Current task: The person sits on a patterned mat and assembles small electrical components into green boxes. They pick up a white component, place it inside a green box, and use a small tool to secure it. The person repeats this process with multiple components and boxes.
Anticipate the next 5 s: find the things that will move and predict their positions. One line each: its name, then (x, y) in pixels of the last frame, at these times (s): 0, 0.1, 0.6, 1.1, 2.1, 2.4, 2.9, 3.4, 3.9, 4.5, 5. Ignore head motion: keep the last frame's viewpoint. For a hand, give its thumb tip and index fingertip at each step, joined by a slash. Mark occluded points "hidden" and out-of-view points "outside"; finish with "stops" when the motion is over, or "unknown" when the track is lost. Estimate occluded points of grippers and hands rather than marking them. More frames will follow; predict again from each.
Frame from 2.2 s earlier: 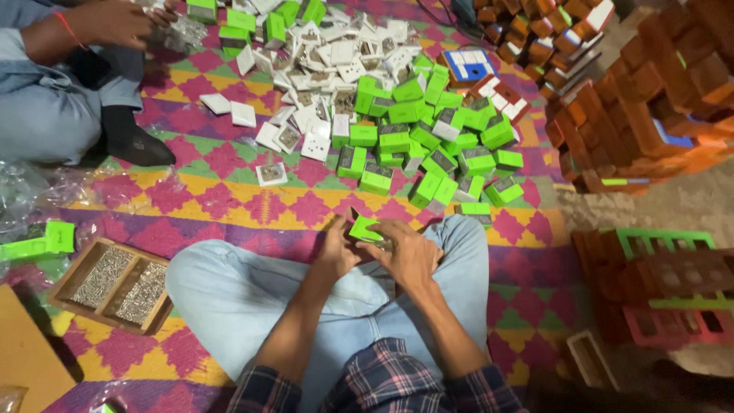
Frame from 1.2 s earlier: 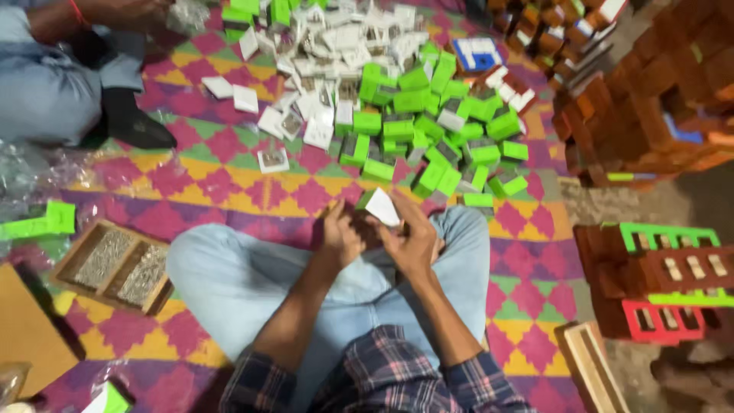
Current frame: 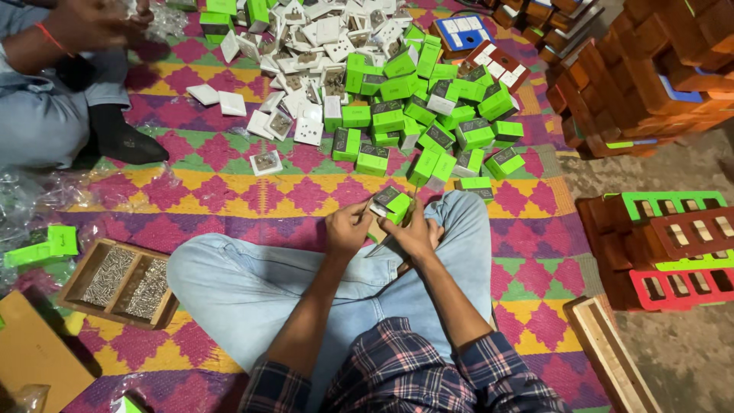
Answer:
small green cardboard box: (390, 206) (389, 207) (379, 202) (386, 213) (391, 208) (394, 210) (402, 203) (397, 206) (379, 214) (397, 219) outside
small thin screwdriver: (414, 198) (413, 199) (415, 213) hidden hidden hidden hidden (421, 197) (397, 217) hidden hidden
left hand: (368, 212)/(366, 201) (370, 211)/(368, 201) (348, 200)/(354, 201) (357, 216)/(360, 214) (384, 232)/(369, 201) (383, 236)/(374, 206) (387, 214)/(376, 195) (381, 214)/(377, 201) (345, 199)/(374, 199) (352, 222)/(357, 221) (338, 217)/(338, 216)
right hand: (381, 222)/(412, 194) (383, 223)/(411, 192) (392, 227)/(397, 192) (394, 233)/(397, 194) (387, 227)/(399, 196) (390, 229)/(395, 199) (396, 217)/(399, 201) (388, 217)/(393, 200) (366, 240)/(390, 199) (433, 188)/(409, 194) (235, 320)/(226, 313)

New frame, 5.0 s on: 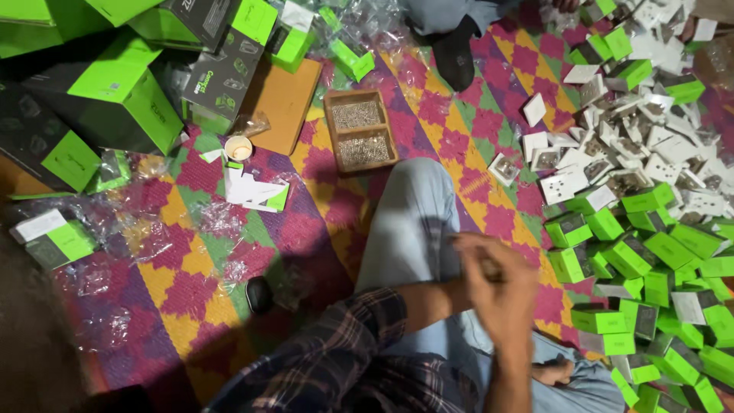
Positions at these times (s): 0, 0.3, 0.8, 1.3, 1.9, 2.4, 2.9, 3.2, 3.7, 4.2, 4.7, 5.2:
small green cardboard box: (570, 264) (570, 264) (570, 264) (593, 260) (554, 286) (539, 281) (531, 298) (520, 299) (508, 289) stops
white electrical component in clear wrapper: (521, 289) (525, 293) (535, 262) hidden hidden hidden hidden hidden hidden hidden hidden hidden
small thin screwdriver: hidden hidden hidden hidden hidden (575, 323) (567, 326) (554, 325) (546, 317) stops
left hand: (513, 259)/(512, 257) (536, 270)/(533, 267) (524, 235)/(518, 226) (536, 250)/(534, 250) (563, 279)/(563, 279) (555, 311)/(574, 290) (524, 310)/(546, 291) (521, 315)/(544, 300) (503, 283)/(516, 270) (510, 279)/(523, 275) (508, 300)/(522, 282) (505, 300)/(526, 284)
right hand: (465, 246)/(464, 234) (541, 279)/(545, 303) (560, 266)/(556, 273) (574, 256)/(622, 247) (554, 295)/(595, 293) (545, 311)/(559, 309) (534, 320)/(552, 314) (522, 320)/(538, 318) (522, 319)/(553, 306) (523, 318)/(551, 307) stops

